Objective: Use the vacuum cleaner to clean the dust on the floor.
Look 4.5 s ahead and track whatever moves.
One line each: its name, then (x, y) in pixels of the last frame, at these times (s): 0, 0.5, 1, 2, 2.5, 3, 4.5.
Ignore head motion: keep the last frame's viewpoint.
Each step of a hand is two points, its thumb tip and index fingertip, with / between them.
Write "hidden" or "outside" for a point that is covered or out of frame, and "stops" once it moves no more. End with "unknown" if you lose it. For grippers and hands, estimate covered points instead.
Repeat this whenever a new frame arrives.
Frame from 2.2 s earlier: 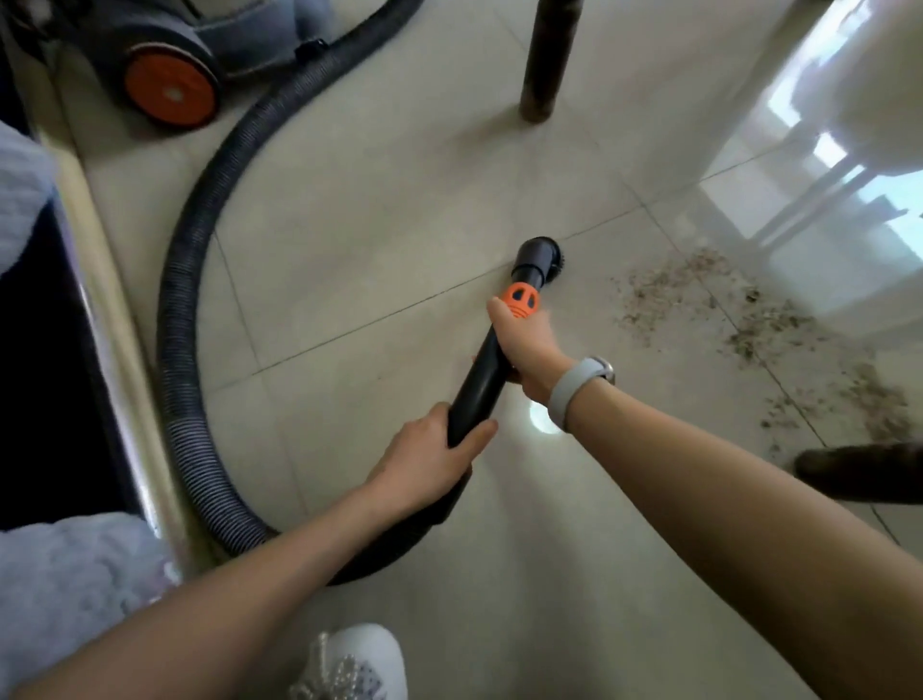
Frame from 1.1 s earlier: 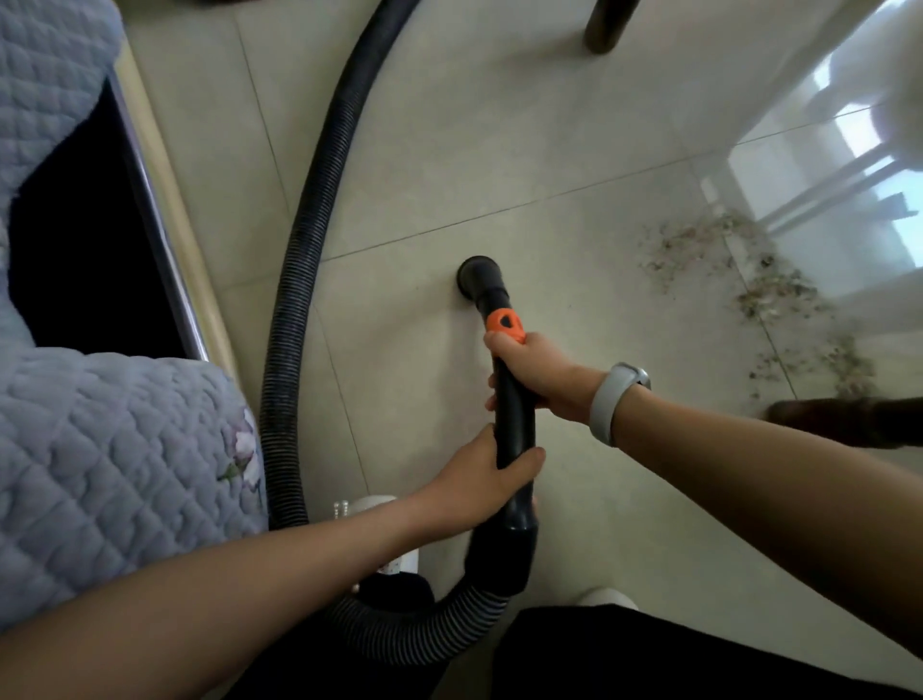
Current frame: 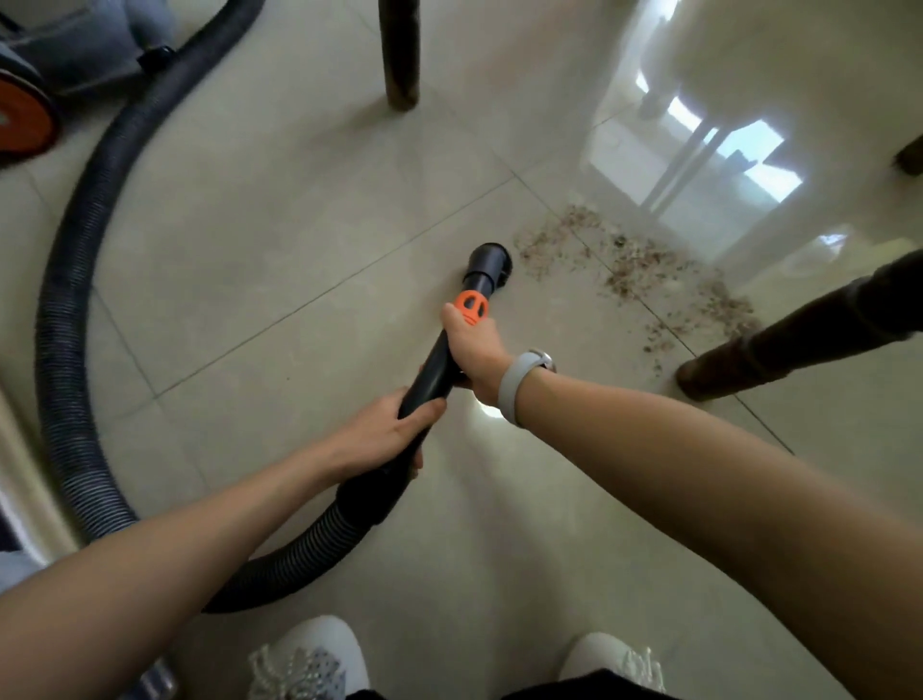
black vacuum hose wand with orange collar and brush nozzle: (436, 372) (462, 351) (478, 303) (510, 359) (535, 412) (551, 392) (527, 463)
left hand: (444, 399)/(426, 416) (475, 372)/(454, 390) (493, 314)/(473, 347) (506, 377)/(477, 396) (520, 432)/(492, 434) (544, 417)/(517, 421) (541, 478)/(505, 489)
right hand: (436, 309)/(451, 325) (475, 290)/(492, 315) (481, 231)/(491, 270) (536, 312)/(534, 336) (565, 382)/(557, 397) (580, 360)/(571, 371) (602, 412)/(588, 429)

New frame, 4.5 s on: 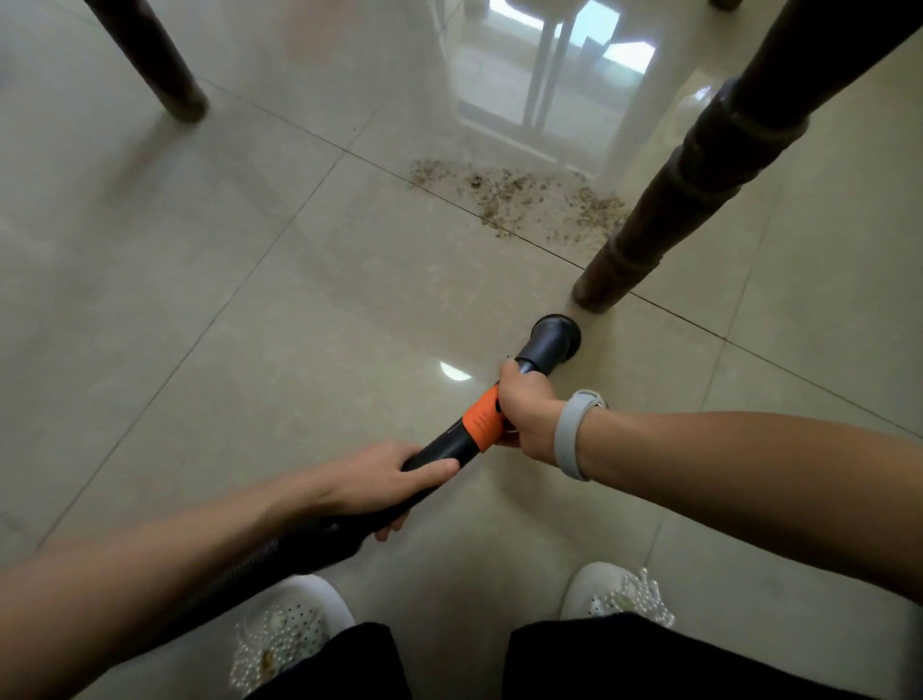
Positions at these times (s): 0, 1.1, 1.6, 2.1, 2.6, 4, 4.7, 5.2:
black vacuum hose wand with orange collar and brush nozzle: (450, 447) (368, 434) (406, 530) (313, 517) (427, 447) (330, 258) (384, 285) (433, 299)
left hand: (460, 461)/(434, 485) (386, 408)/(374, 450) (427, 518)/(408, 549) (333, 500)/(323, 534) (447, 435)/(421, 464) (330, 262)/(328, 320) (384, 293)/(362, 341) (429, 305)/(401, 352)
right hand: (507, 366)/(504, 386) (409, 344)/(403, 364) (467, 442)/(469, 470) (376, 417)/(377, 450) (490, 372)/(484, 400) (329, 209)/(339, 224) (397, 238)/(398, 259) (449, 252)/(449, 272)

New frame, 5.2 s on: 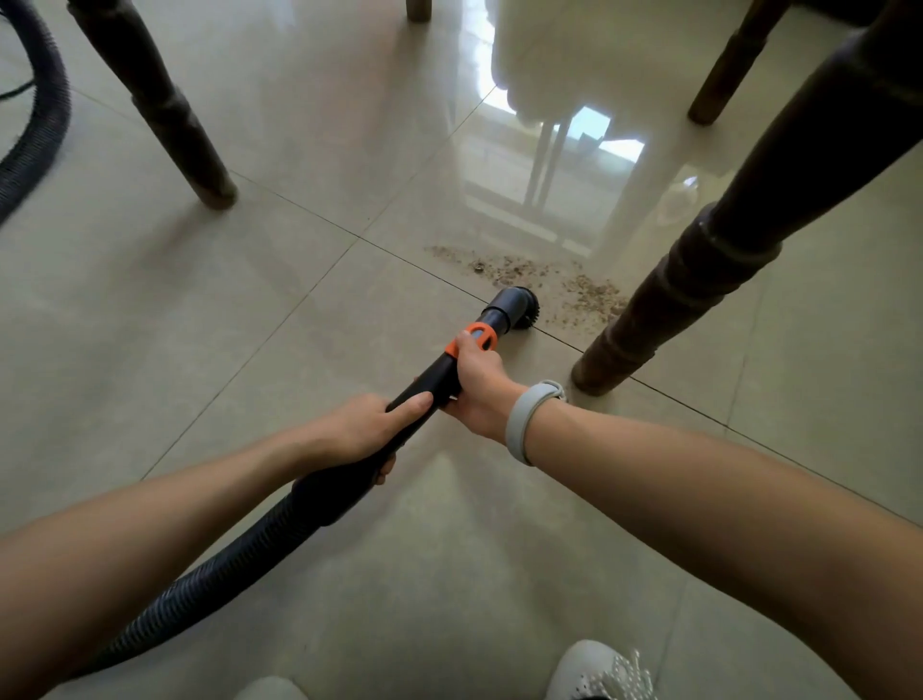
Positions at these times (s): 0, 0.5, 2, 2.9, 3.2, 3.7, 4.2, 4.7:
black vacuum hose wand with orange collar and brush nozzle: (436, 382) (488, 393) (383, 318) (430, 337) (443, 343) (425, 316) (455, 309) (490, 323)
left hand: (431, 391)/(402, 437) (486, 398)/(452, 439) (377, 324)/(364, 373) (423, 344)/(402, 389) (438, 348)/(416, 391) (423, 327)/(410, 375) (452, 313)/(433, 359) (489, 323)/(468, 368)
right hand: (452, 337)/(452, 354) (512, 348)/(508, 364) (392, 274)/(387, 294) (442, 294)/(441, 319) (460, 297)/(458, 322) (436, 265)/(432, 292) (470, 259)/(461, 287) (504, 277)/(501, 304)

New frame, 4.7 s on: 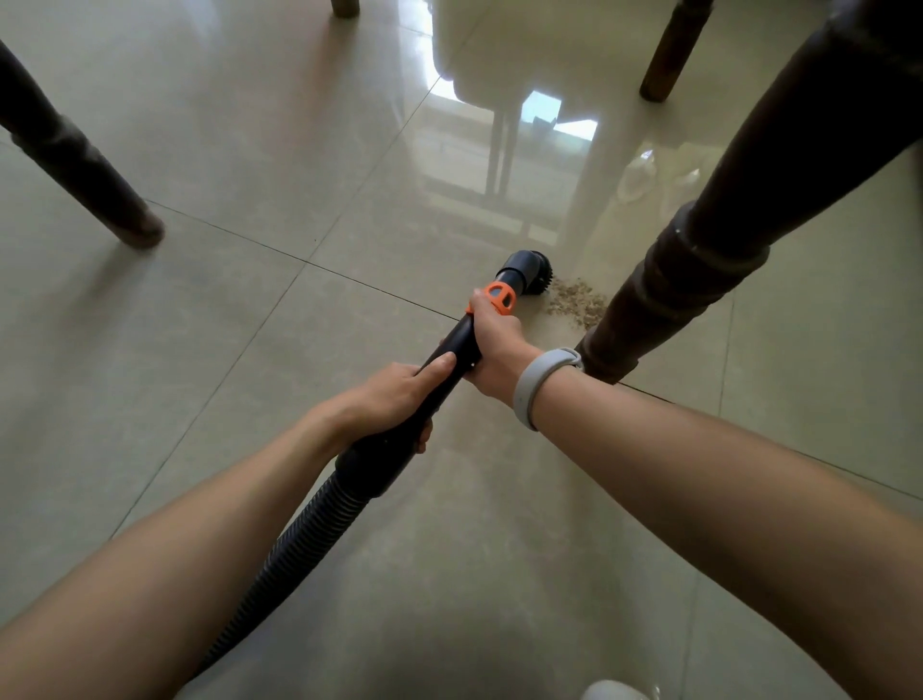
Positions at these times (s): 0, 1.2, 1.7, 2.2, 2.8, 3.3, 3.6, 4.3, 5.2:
black vacuum hose wand with orange collar and brush nozzle: (457, 348) (443, 368) (435, 400) (387, 397) (420, 406) (467, 355) (476, 351) (466, 343) (455, 346)
left hand: (455, 353)/(438, 404) (432, 381)/(415, 442) (422, 411)/(401, 468) (375, 416)/(367, 478) (403, 423)/(382, 483) (456, 362)/(433, 419) (469, 356)/(452, 412) (442, 354)/(418, 382) (429, 363)/(406, 395)
right hand: (467, 293)/(468, 322) (460, 312)/(457, 338) (456, 338)/(457, 365) (391, 336)/(392, 360) (436, 350)/(440, 373) (482, 302)/(488, 330) (500, 296)/(496, 321) (521, 278)/(498, 316) (496, 279)/(494, 309)

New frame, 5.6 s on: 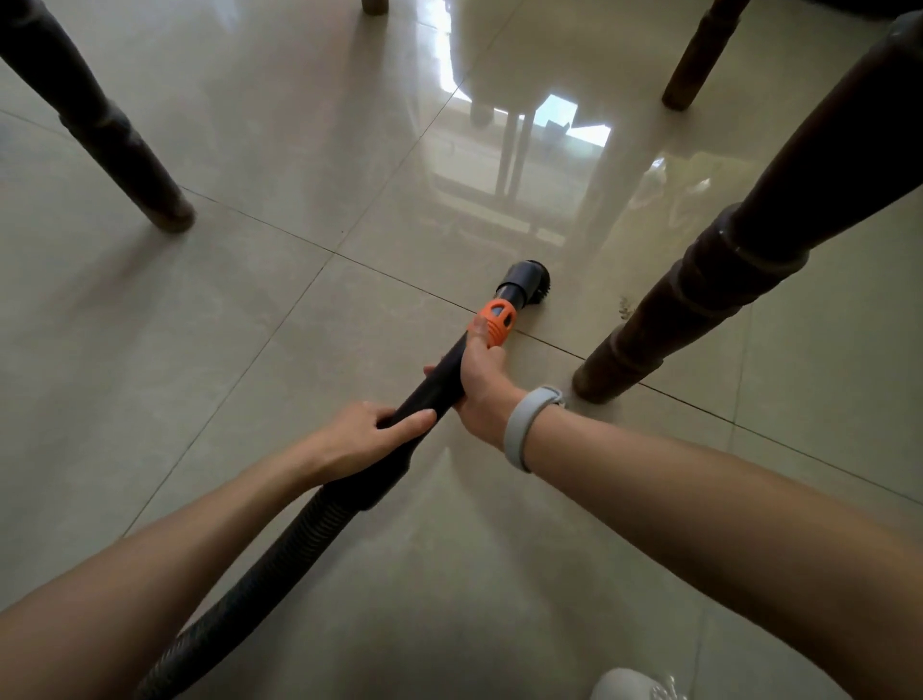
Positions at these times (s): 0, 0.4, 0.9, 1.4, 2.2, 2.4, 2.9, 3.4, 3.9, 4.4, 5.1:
black vacuum hose wand with orange collar and brush nozzle: (444, 382) (372, 426) (307, 409) (289, 306) (344, 497) (298, 530) (465, 567) (437, 475) (435, 484) (581, 521) (687, 474)
left hand: (434, 411)/(411, 446) (358, 452)/(352, 517) (296, 438)/(307, 494) (295, 314)/(303, 369) (355, 518)/(341, 564) (310, 542)/(296, 584) (468, 596)/(442, 603) (445, 485)/(416, 521) (450, 496)/(418, 527) (598, 543)/(558, 568) (729, 485)/(697, 531)
right hand: (475, 320)/(463, 348) (378, 359)/(390, 383) (291, 340)/(309, 359) (352, 320)/(356, 328) (342, 413)/(351, 425) (292, 443)/(302, 456) (491, 500)/(493, 510) (467, 407)/(466, 424) (466, 416)/(466, 433) (598, 464)/(593, 474) (678, 409)/(680, 421)

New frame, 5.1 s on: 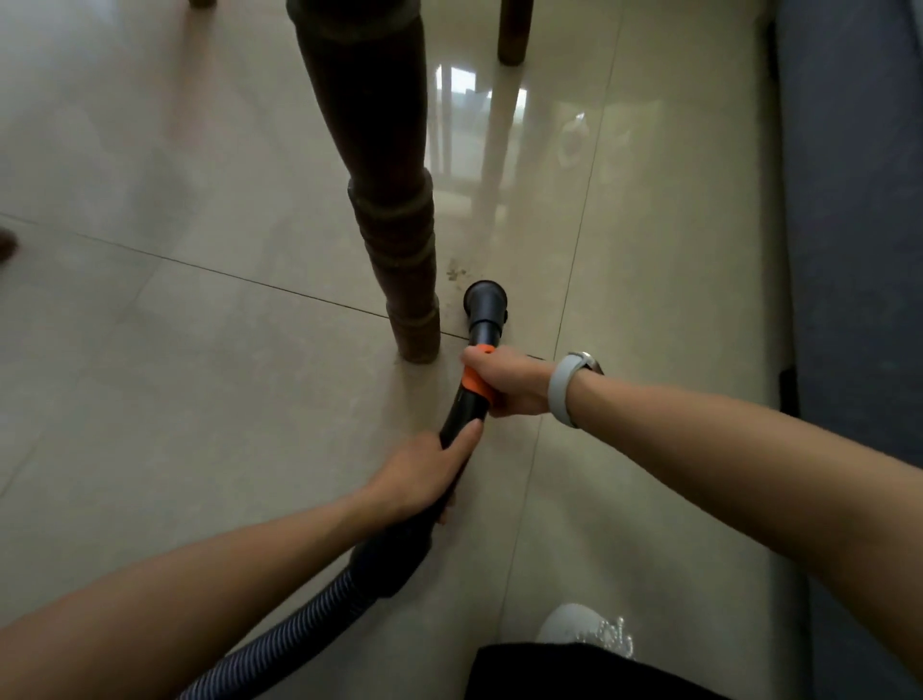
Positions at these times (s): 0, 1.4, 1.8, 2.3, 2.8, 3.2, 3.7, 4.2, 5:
black vacuum hose wand with orange collar and brush nozzle: (463, 414) (498, 394) (494, 366) (485, 388) (508, 433) (498, 441) (465, 519) (546, 446) (642, 289)
left hand: (484, 417)/(462, 463) (519, 390)/(510, 429) (514, 362)/(507, 405) (507, 380)/(500, 423) (530, 432)/(519, 470) (521, 445)/(510, 477) (485, 525)/(466, 560) (556, 446)/(536, 476) (650, 293)/(613, 310)
right hand: (462, 356)/(470, 367) (479, 332)/(488, 346) (471, 309)/(480, 323) (459, 324)/(471, 334) (481, 364)/(490, 380) (470, 371)/(482, 384) (452, 435)/(466, 442) (566, 373)/(564, 391) (670, 240)/(668, 263)

